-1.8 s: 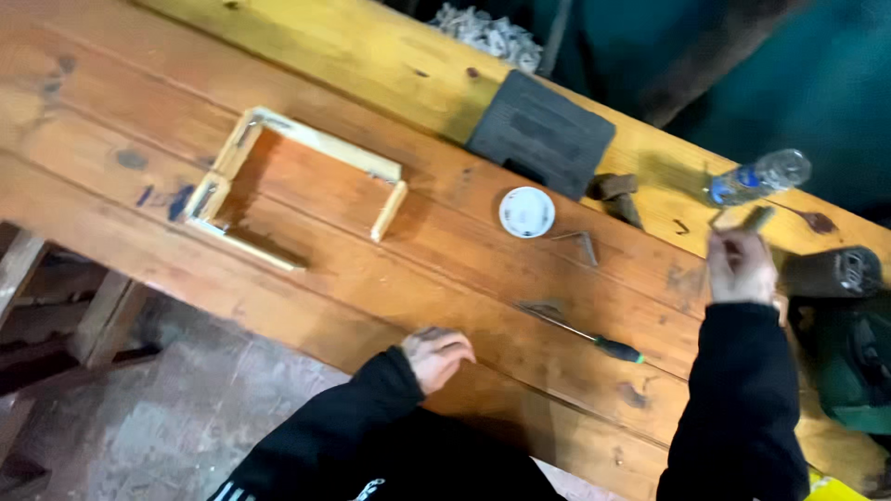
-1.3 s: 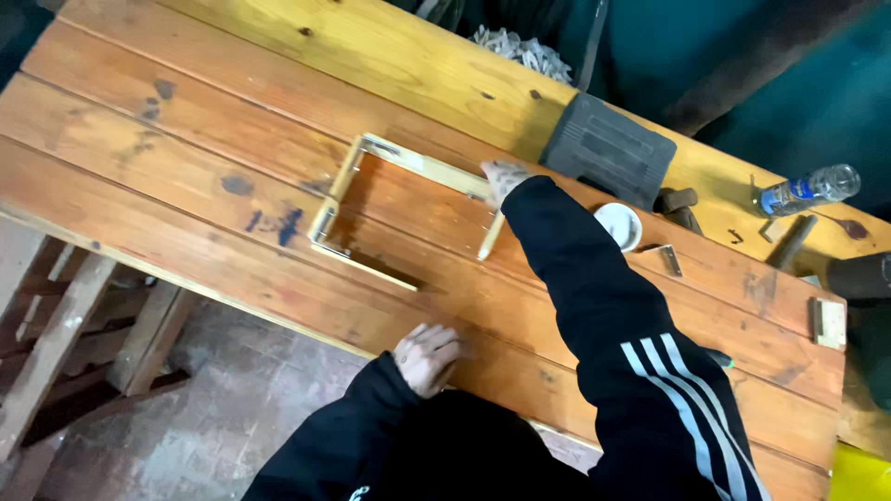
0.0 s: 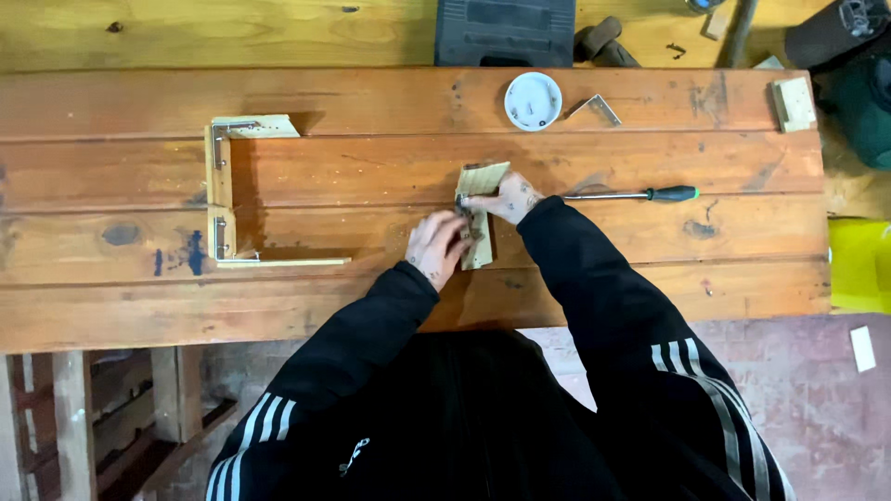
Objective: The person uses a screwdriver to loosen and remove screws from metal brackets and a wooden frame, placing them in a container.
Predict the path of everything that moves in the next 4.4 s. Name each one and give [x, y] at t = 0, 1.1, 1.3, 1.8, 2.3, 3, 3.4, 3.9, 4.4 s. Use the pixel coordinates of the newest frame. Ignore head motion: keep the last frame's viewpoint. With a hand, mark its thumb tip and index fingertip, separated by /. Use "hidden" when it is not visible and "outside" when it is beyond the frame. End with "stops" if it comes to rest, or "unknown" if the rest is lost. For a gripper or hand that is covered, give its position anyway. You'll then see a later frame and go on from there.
green and black screwdriver: [638, 195] [650, 199] [656, 205] [528, 205] [508, 198] [490, 199] [502, 215] [520, 196] [522, 196]
left hand: [469, 239]/[465, 223] [472, 238]/[472, 205] [475, 240]/[474, 205] [474, 237]/[472, 200] [474, 239]/[471, 205] [476, 236]/[475, 200] [475, 240]/[475, 202] stops
right hand: [460, 206]/[466, 188] [667, 214]/[678, 197] [724, 204]/[723, 182] [570, 195]/[584, 175] [544, 191]/[555, 179] [495, 200]/[522, 181] [522, 239]/[519, 213] [545, 197]/[563, 182] [540, 199]/[557, 179]

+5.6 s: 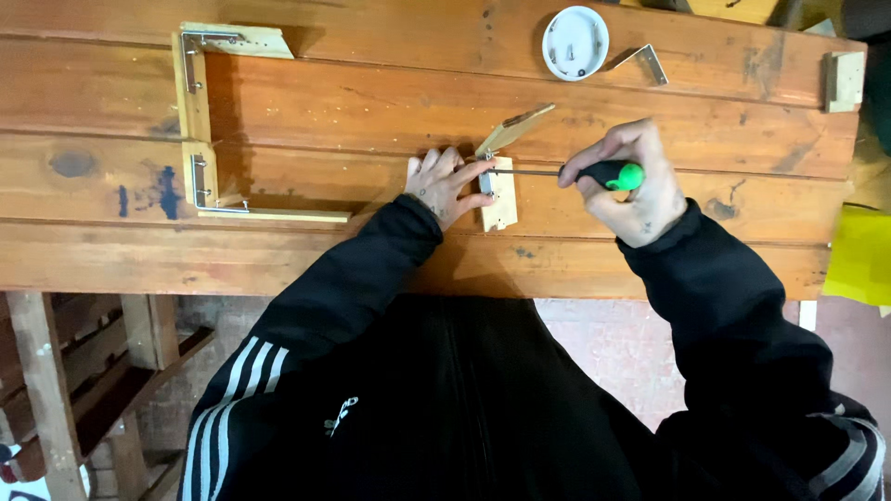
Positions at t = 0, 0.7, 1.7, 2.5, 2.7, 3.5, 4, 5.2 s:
green and black screwdriver: [574, 174] [560, 161] [559, 156] [617, 162] stops
short wooden slat: [498, 193] [496, 195] [496, 194] [500, 192] [497, 184] [499, 200] [495, 160] [504, 187]
right hand: [580, 179]/[601, 155] [573, 167]/[601, 145] [574, 143]/[596, 108] [634, 177]/[623, 168] [484, 187]/[504, 185] [513, 178]/[504, 182] [481, 178]/[492, 168] [598, 12]/[592, 16]

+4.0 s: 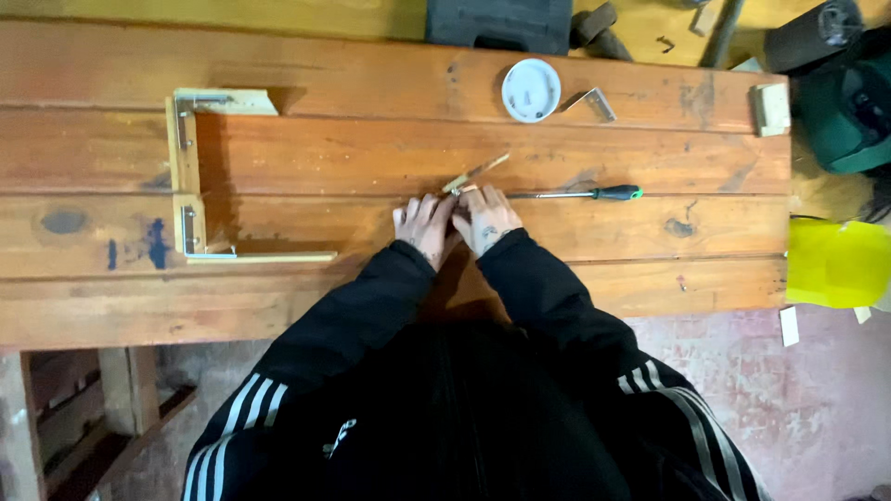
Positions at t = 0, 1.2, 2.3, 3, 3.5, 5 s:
green and black screwdriver: [585, 193] [585, 193] [585, 193] [585, 193] [585, 193] [574, 232]
long wooden slat: [476, 173] [482, 159] [477, 235] [478, 254] stops
short wooden slat: [468, 198] [477, 222] [415, 179] [420, 187] stops
metal corner bracket: hidden [457, 199] [494, 204] [478, 201] stops
left hand: [458, 235]/[455, 200] [468, 227]/[466, 205] [439, 220]/[443, 215] [478, 245]/[481, 225] [482, 247]/[480, 219] [490, 227]/[490, 213]
right hand: [457, 214]/[466, 205] [545, 67]/[541, 70] [488, 205]/[488, 202] [477, 214]/[487, 208] [538, 200]/[541, 197] [573, 212]/[611, 210]

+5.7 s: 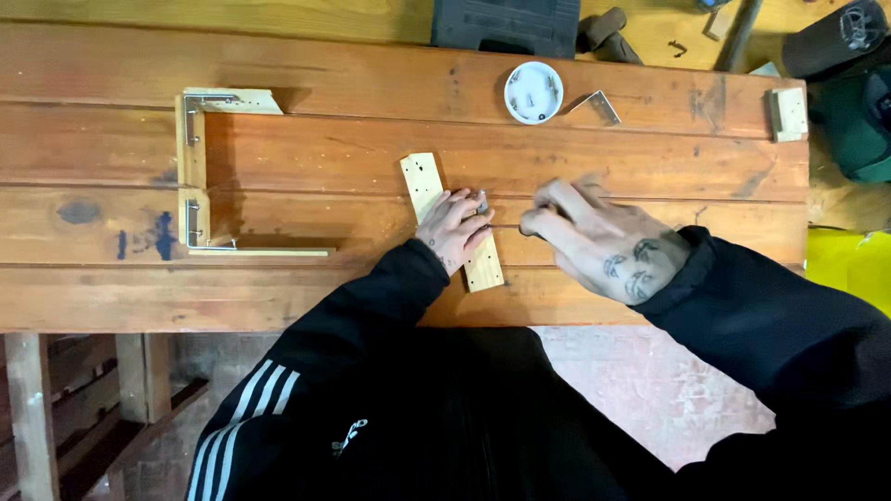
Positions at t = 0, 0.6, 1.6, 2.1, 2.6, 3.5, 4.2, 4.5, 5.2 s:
green and black screwdriver: [529, 227] [564, 167] [532, 165] [483, 173] [536, 162] [583, 178] [597, 180] stops
left hand: [493, 229]/[492, 216] [492, 225]/[494, 207] [492, 225]/[493, 208] [493, 226]/[494, 211] [491, 225]/[493, 210] [493, 229]/[482, 195] [485, 234]/[478, 184] [489, 231]/[475, 184] [483, 232]/[472, 173]
right hand: [557, 236]/[541, 228] [584, 179]/[592, 163] [541, 181]/[560, 170] [495, 214]/[501, 169] [534, 181]/[553, 158] [604, 188]/[606, 174] [481, 224]/[483, 222] [544, 146]/[549, 141] [478, 204]/[488, 201]

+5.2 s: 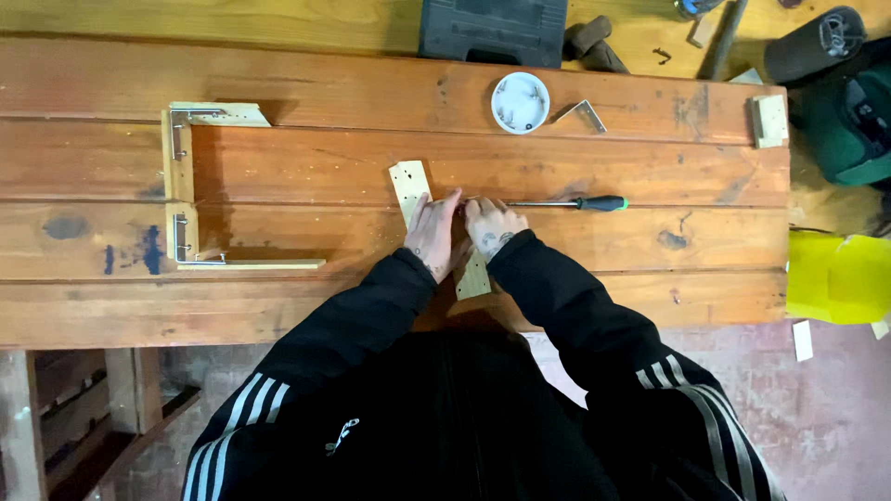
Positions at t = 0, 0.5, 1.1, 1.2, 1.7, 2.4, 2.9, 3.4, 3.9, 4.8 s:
long wooden slat: [471, 267] [470, 262] [470, 263] [466, 257] [466, 257] [466, 257] [465, 249] [470, 241] [469, 251] [392, 188]
metal corner bracket: [469, 218] [468, 217] [470, 215] [468, 223] [495, 234] [576, 109] stops
left hand: [471, 245]/[459, 189] [477, 237]/[461, 193] [470, 231]/[461, 200] [457, 216]/[456, 193] [422, 246]/[422, 235] [401, 251]/[406, 241] [445, 256]/[438, 248] [453, 246]/[446, 242] [442, 246]/[440, 246] [406, 337]/[412, 320]
right hand: [466, 218]/[476, 214] [512, 216]/[509, 209] [469, 206]/[468, 183] [463, 199]/[464, 195] [506, 231]/[510, 219] [584, 108]/[585, 100] [466, 250]/[472, 238] [471, 251]/[473, 234] [505, 148]/[513, 150] [400, 209]/[412, 184]

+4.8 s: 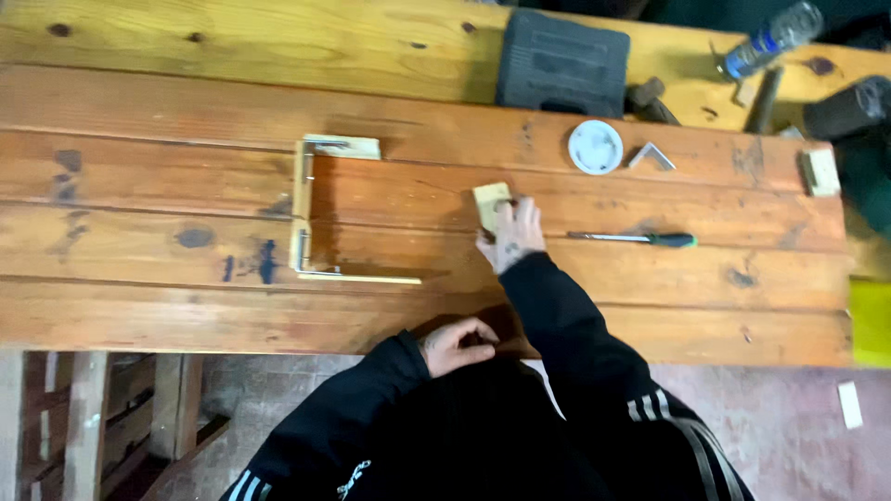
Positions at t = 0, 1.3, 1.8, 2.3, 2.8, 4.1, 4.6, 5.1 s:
green and black screwdriver: [640, 238] [640, 238] [640, 238] [640, 238] [640, 238] [640, 238] [667, 252] [654, 224]
long wooden slat: [494, 210] [787, 151] [789, 162] stops
L-shaped wooden frame section with bracket: [327, 273] [327, 273] [327, 273] [344, 271] [505, 242] [528, 232] stops
left hand: [494, 351]/[495, 337] [609, 333]/[607, 323] [555, 272]/[546, 270] [323, 238]/[301, 235] [502, 217]/[489, 207] [509, 234]/[506, 221] [512, 234]/[509, 214] [515, 228]/[510, 215]
right hand: [483, 233]/[500, 210] [749, 178]/[778, 164] [571, 247]/[569, 240] [390, 281]/[379, 271] [519, 302]/[506, 292] [624, 256]/[644, 223] [661, 272]/[680, 258] [704, 231]/[719, 220]

